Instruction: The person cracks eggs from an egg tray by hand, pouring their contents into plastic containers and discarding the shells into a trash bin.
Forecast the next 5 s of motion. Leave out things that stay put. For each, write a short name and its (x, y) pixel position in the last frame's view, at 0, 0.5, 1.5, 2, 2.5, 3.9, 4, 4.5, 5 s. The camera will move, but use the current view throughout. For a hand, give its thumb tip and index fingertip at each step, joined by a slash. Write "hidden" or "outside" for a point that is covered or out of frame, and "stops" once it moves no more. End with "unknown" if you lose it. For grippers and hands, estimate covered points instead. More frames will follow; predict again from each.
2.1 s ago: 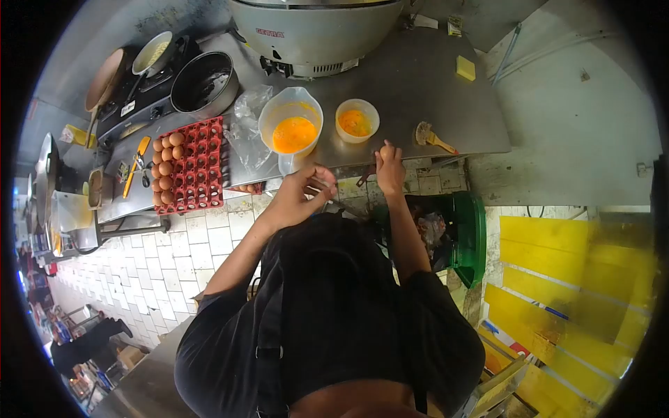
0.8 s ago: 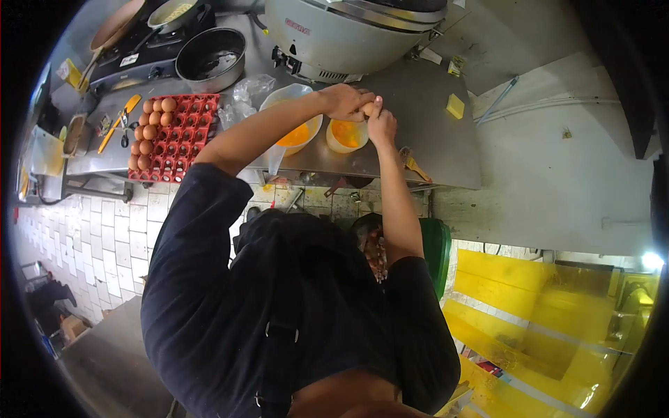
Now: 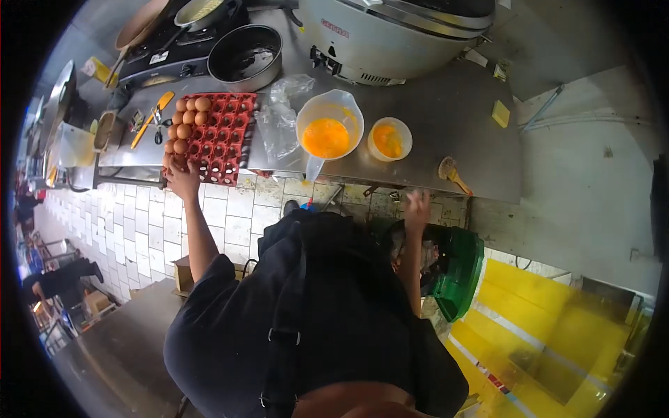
small round plastic container: (389, 139) (392, 138) (337, 97) (401, 147) stops
brown egg: (179, 161) (176, 161) (195, 179) (249, 183) (401, 178) (421, 123) (420, 126) (419, 123) hidden
left hand: (190, 160)/(169, 156) (180, 159)/(172, 153) (192, 182)/(199, 171) (262, 185)/(243, 156) (346, 206)/(341, 165) (418, 132)/(422, 113) (415, 130)/(420, 112) (412, 124)/(423, 114) (189, 129)/(177, 125)
right hand: (414, 194)/(425, 188) (403, 149)/(392, 156) (355, 118)/(376, 86) (407, 158)/(406, 160) (386, 178)/(407, 165) (431, 106)/(424, 124) (428, 107)/(426, 126) (423, 119)/(421, 120) (426, 207)/(426, 203)

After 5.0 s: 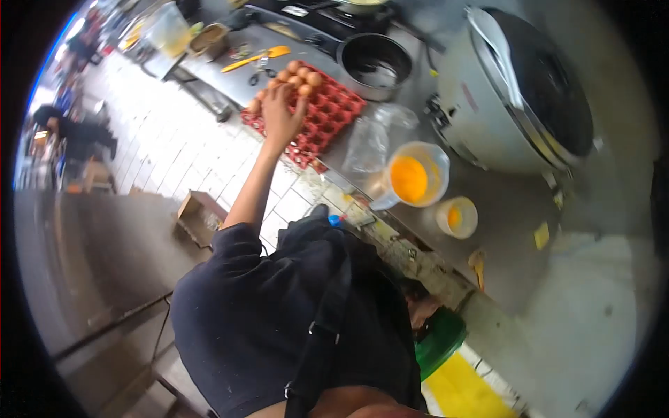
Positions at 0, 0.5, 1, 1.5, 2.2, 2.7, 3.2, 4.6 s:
brown egg: (272, 102) (271, 102) (387, 206) (443, 254) (485, 225) (488, 210) hidden hidden
brown egg: (254, 106) (254, 106) (254, 106) (254, 106) (254, 106) (254, 106) (254, 106) (458, 261)
left hand: (303, 97)/(294, 86) (275, 107)/(268, 93) (385, 209)/(395, 160) (417, 240)/(430, 214) (479, 236)/(489, 220) (479, 218)/(485, 211) (330, 112)/(324, 90) (418, 260)/(429, 240)
right hand: (444, 282)/(445, 278) (432, 274)/(441, 279) (378, 205)/(411, 196) (440, 250)/(454, 252) (505, 213)/(481, 221) (499, 206)/(489, 213) (443, 270)/(447, 266) (455, 254)/(470, 257)

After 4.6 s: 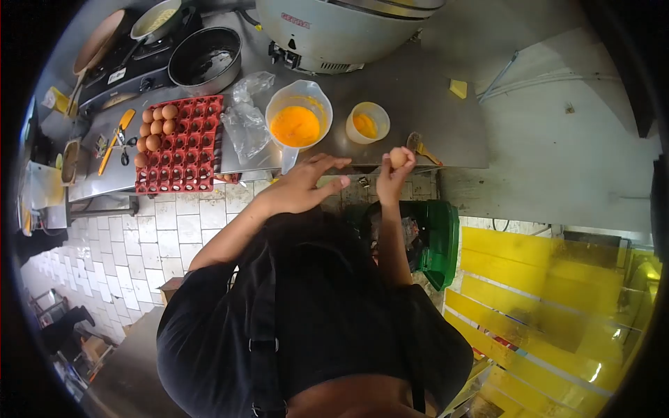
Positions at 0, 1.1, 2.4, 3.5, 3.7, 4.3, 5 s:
brown egg: (398, 158) (375, 105) hidden hidden hidden hidden hidden
brown egg: (141, 160) (141, 160) (141, 160) (200, 128) (338, 180) (394, 158) (384, 112)
left hand: (347, 185)/(345, 161) (388, 117)/(386, 98) (299, 86)/(305, 61) (196, 148)/(190, 137) (337, 191)/(337, 161) (367, 191)/(366, 175) (382, 120)/(387, 101)
right hand: (385, 154)/(400, 146) (395, 89)/(385, 112) (416, 175)/(419, 171) (367, 174)/(392, 156) (327, 182)/(343, 152) (389, 158)/(402, 149) (397, 95)/(383, 110)

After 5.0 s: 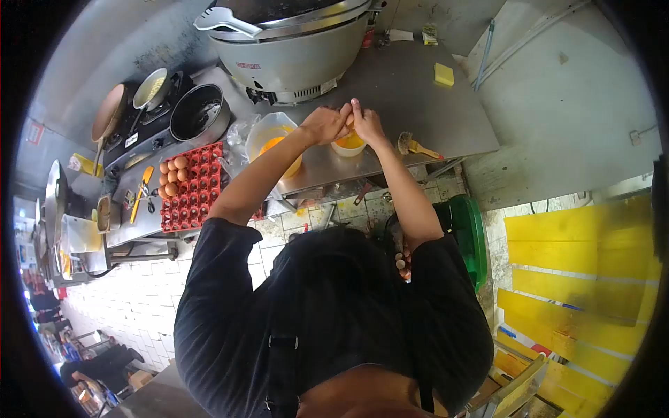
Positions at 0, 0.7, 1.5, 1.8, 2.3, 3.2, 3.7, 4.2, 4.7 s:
brown egg: (171, 189) (171, 189) (220, 163) (254, 122) (252, 106) (256, 100) (347, 118) (349, 112) (345, 110)
left hand: (348, 126)/(348, 108) (219, 149)/(211, 137) (193, 169)/(180, 161) (216, 182)/(205, 174) (266, 116)/(253, 105) (267, 110)/(265, 96) (350, 128)/(349, 112) (350, 125)/(357, 110) (345, 119)/(357, 106)
right hand: (355, 99)/(352, 118) (404, 192)/(411, 190) (312, 169)/(331, 150) (330, 170)/(337, 160) (344, 154)/(349, 146) (344, 131)/(338, 129) (352, 104)/(349, 110) (346, 108)/(353, 103) (342, 109)/(349, 101)

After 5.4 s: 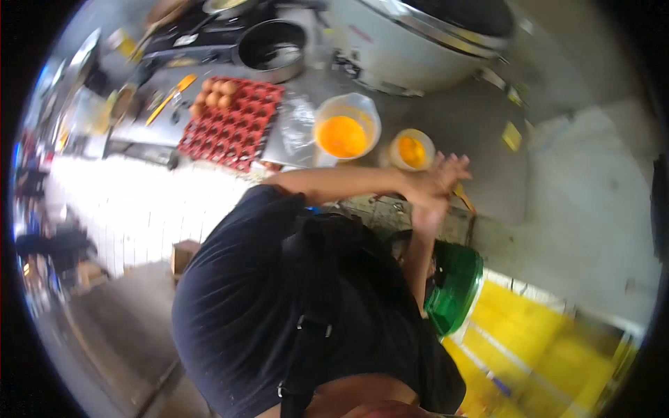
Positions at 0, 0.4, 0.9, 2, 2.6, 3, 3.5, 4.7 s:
brown egg: (225, 101) (225, 101) (213, 97) (437, 160) (430, 144) (432, 134) (440, 148) hidden
left hand: (445, 200)/(468, 169) (253, 95)/(249, 89) (226, 92)/(218, 90) (423, 176)/(432, 151) (430, 152)/(430, 136) (431, 144)/(432, 128) (438, 166)/(446, 142) (247, 157)/(250, 151)
right hand: (446, 193)/(451, 172) (426, 268)/(427, 270) (411, 223)/(430, 219) (456, 155)/(440, 145) (443, 123)/(434, 140) (442, 120)/(432, 134) (446, 138)/(437, 139) (397, 157)/(419, 165)

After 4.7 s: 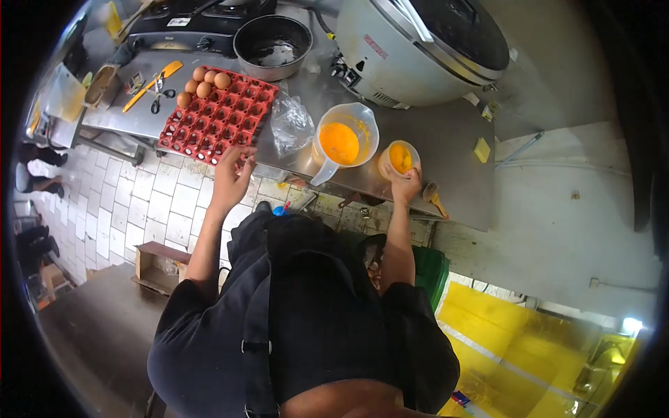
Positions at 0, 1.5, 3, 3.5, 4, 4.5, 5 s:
small round plastic container: (399, 161) (383, 139) (389, 166) stops
brown egg: (184, 99) (177, 98) (415, 187) (412, 157) (406, 152) (419, 149) hidden
left hand: (251, 157)/(254, 151) (185, 96)/(174, 87) (411, 193)/(411, 171) (409, 170)/(415, 151) (406, 164)/(410, 149) (414, 162)/(423, 147) (224, 91)/(212, 81)
right hand: (386, 167)/(406, 175) (371, 154)/(389, 129) (415, 183)/(420, 174) (426, 141)/(408, 157) (418, 137)/(410, 152) (426, 143)/(415, 151) (397, 255)/(403, 261)

